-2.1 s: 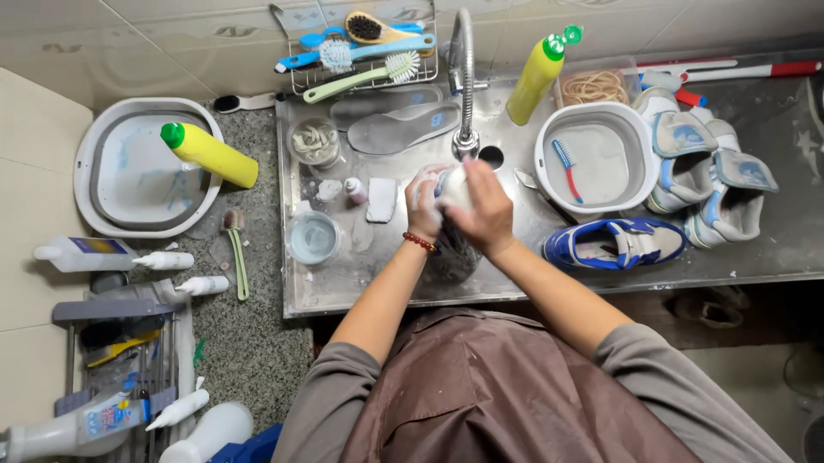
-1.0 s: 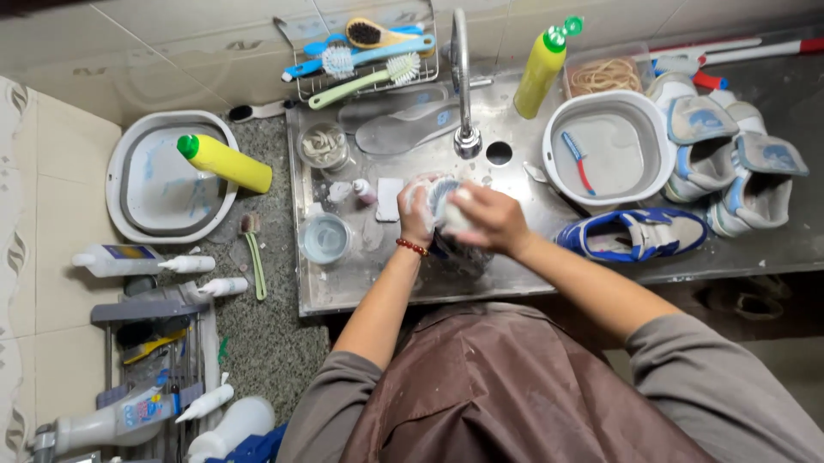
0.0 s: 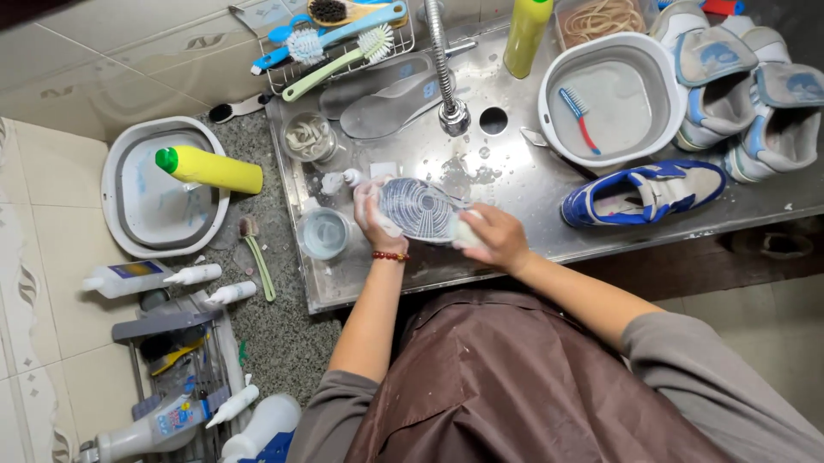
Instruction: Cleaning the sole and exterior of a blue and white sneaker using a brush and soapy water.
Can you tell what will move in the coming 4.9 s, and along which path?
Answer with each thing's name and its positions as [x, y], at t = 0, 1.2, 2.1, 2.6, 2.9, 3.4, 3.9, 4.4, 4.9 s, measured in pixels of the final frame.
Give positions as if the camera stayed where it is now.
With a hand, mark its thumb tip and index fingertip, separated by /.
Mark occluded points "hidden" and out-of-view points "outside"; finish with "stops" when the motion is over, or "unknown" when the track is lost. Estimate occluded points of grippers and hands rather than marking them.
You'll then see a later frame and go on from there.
blue and white sneaker: [422, 212] [419, 216] [432, 219] [425, 230] [440, 242] [448, 202] [431, 209] [416, 226] [416, 224]
white scrub brush: [469, 231] [457, 190] [419, 214] [511, 184] [511, 207] [500, 159] [462, 172] [436, 212] [449, 213]
left hand: [374, 192]/[380, 183] [380, 198]/[390, 188] [384, 201]/[378, 198] [361, 220]/[355, 221] [410, 233]/[398, 218] [441, 228]/[423, 180] [427, 226]/[412, 178] [425, 242]/[420, 196] [425, 250]/[421, 199]
right hand: [451, 255]/[454, 217] [447, 211]/[452, 178] [404, 247]/[404, 205] [495, 204]/[503, 173] [522, 191]/[505, 193] [520, 154]/[500, 141] [477, 192]/[468, 156] [420, 245]/[422, 198] [432, 236]/[432, 200]

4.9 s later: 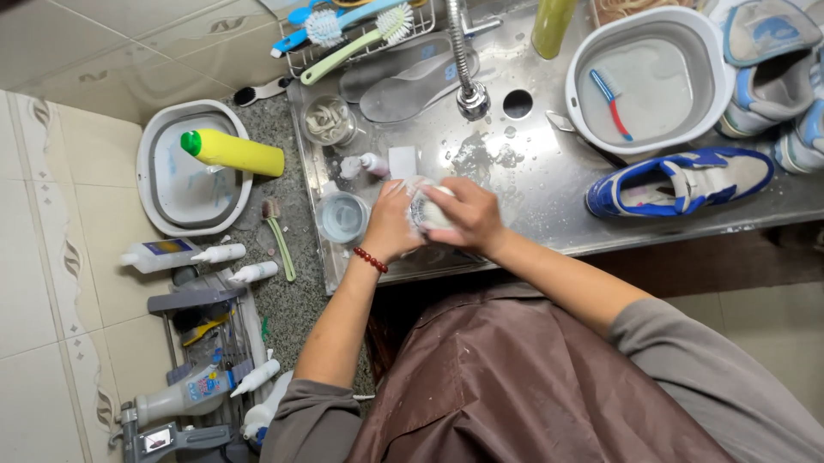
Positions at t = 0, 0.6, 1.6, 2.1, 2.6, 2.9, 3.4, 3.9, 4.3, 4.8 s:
blue and white sneaker: [420, 212] [418, 208] [414, 213] [411, 212] [444, 198] [458, 187] [460, 178] [462, 177] [458, 174] [473, 177]
white scrub brush: [435, 208] [433, 206] [423, 212] [416, 206] [513, 159] [542, 131] stops
flexible chrome faucet: [461, 51] [461, 51] [461, 51] [461, 51] [461, 51] [461, 51] [444, 40] [458, 35] [465, 30] [424, 49]
left hand: [429, 239]/[426, 187] [431, 239]/[421, 186] [420, 218]/[412, 188] [424, 235]/[408, 188] [427, 222]/[398, 180] [435, 205]/[401, 168] [436, 194]/[408, 158] [448, 183]/[424, 147] [436, 170]/[425, 147] [429, 158]/[430, 146]
right hand: [434, 225]/[435, 188] [432, 226]/[433, 186] [417, 235]/[410, 193] [417, 229]/[412, 187] [500, 164]/[513, 141] [486, 45]/[504, 30] [471, 92]/[461, 101] [443, 101]/[456, 108] [466, 79]/[462, 90] [422, 128]/[428, 107]

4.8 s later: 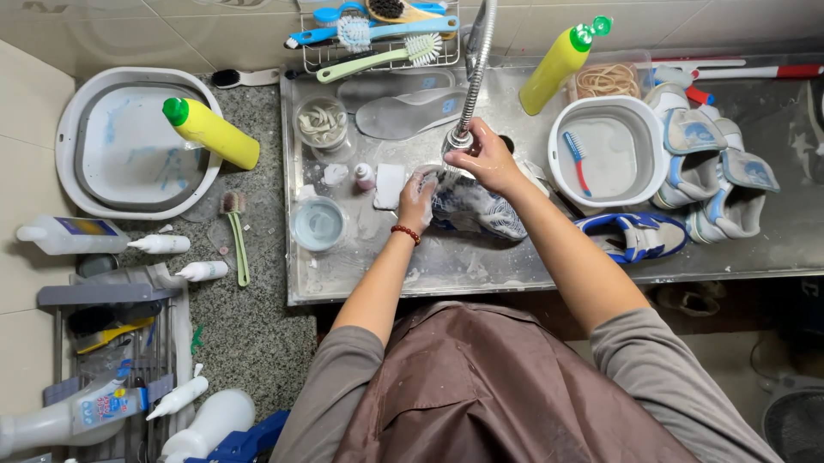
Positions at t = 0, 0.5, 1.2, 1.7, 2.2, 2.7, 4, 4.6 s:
blue and white sneaker: [474, 206] [474, 205] [478, 210] [474, 205] [507, 196] [501, 191] [478, 178] [417, 187]
flexible chrome faucet: [475, 80] [482, 92] [465, 95] stops
left hand: [434, 181]/[435, 170] [432, 180]/[433, 169] [430, 180]/[432, 170] [428, 177]/[432, 165] [476, 158]/[475, 152] [440, 138]/[447, 130] [440, 180]/[427, 150] [377, 198]/[361, 176]
right hand: [452, 151]/[456, 133] [458, 171]/[458, 139] [449, 165]/[452, 131] [524, 208]/[525, 209] [559, 208]/[552, 203] [555, 201]/[542, 201] [552, 178]/[540, 175] [490, 168]/[468, 164]

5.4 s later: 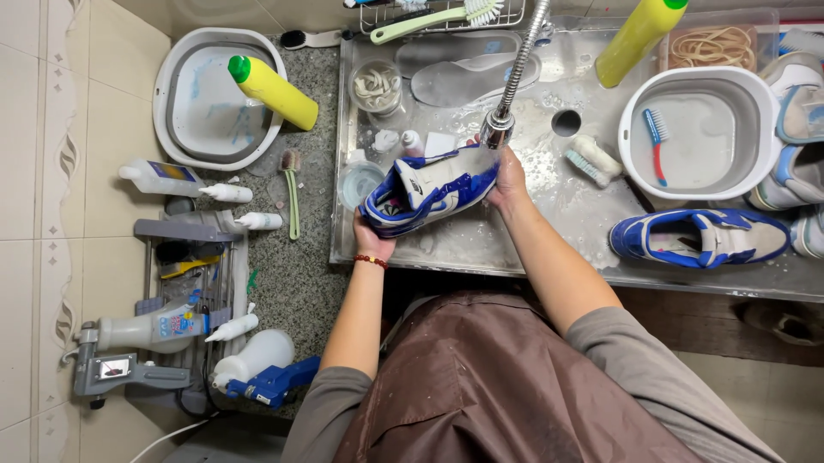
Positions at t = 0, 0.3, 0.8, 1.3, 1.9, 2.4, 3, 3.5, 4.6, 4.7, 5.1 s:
blue and white sneaker: [430, 189] [432, 191] [474, 175] [512, 163] [566, 156] [511, 156] [492, 160] [514, 165] [510, 177] [509, 184] [475, 204]
left hand: [356, 205]/[378, 191] [361, 197]/[376, 193] [413, 181]/[433, 186] [447, 163]/[471, 170] [496, 133]/[500, 128] [468, 153]/[449, 143] [470, 211]/[437, 155] [482, 180]/[480, 153] [491, 151]/[495, 137] [480, 148]/[497, 143] [460, 165]/[486, 174]
right hand: [494, 138]/[476, 138] [491, 147]/[480, 141] [530, 131]/[533, 123] [600, 111]/[574, 106] [685, 129]/[660, 132] [537, 156]/[540, 143] [540, 144]/[506, 137] [562, 144]/[525, 138] [544, 199]/[551, 170] [530, 204]/[542, 176] [498, 168]/[503, 175]

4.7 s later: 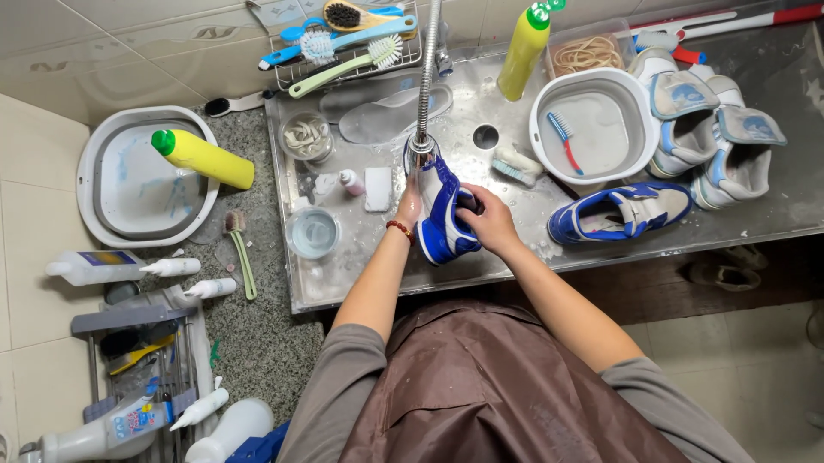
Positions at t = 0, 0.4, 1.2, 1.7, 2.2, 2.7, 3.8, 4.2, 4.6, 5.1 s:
blue and white sneaker: [440, 199] [415, 224] [412, 191] [435, 186] [451, 182] [457, 177] [396, 217] [408, 220] [409, 216] [411, 187]
left hand: [409, 174]/[424, 167] [393, 193]/[420, 196] [380, 210]/[385, 192] [375, 201]/[390, 189] [404, 204]/[404, 199] [405, 189]/[411, 184] [377, 214]/[374, 214] [390, 214]/[385, 214] [394, 206]/[390, 203] [399, 198]/[394, 189]
right hand: [459, 211]/[464, 185] [423, 185]/[431, 192] [424, 178]/[416, 170] [476, 147]/[499, 130] [473, 140]/[492, 115] [482, 144]/[498, 117] [419, 189]/[425, 165] [421, 192]/[431, 194] [414, 184]/[410, 174] [426, 214]/[422, 206]

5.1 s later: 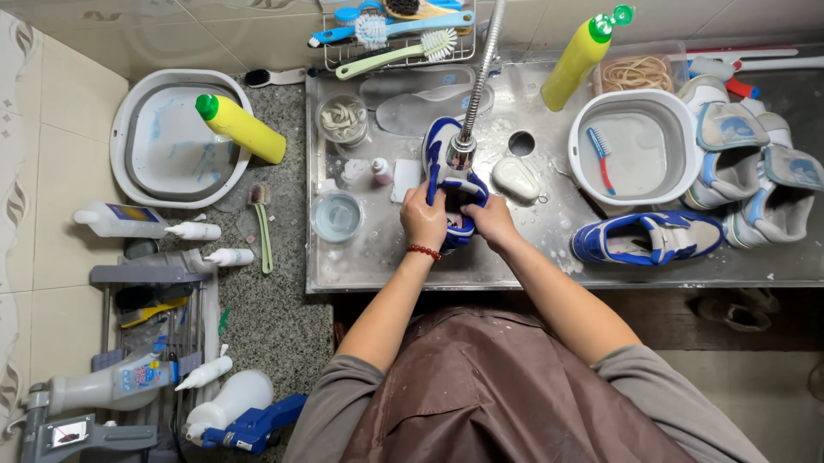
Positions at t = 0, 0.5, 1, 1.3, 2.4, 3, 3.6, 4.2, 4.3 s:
blue and white sneaker: [451, 183] [456, 194] [489, 208] [502, 215] [446, 196] [474, 207] [472, 192] [524, 192] [529, 192]
left hand: [438, 192]/[433, 183] [421, 168]/[424, 162] [424, 159]/[433, 161] [434, 168]/[436, 164] [420, 190]/[415, 150] [475, 244]/[476, 214] [416, 202]/[415, 190] [444, 161]/[447, 146] [440, 162]/[449, 148]
right hand: [461, 212]/[457, 204] [488, 207]/[475, 191] [521, 207]/[511, 191] [535, 203]/[530, 190] [471, 213]/[472, 210] [481, 182]/[467, 179] [545, 175]/[530, 165] [549, 229]/[588, 184] [557, 223]/[597, 183]

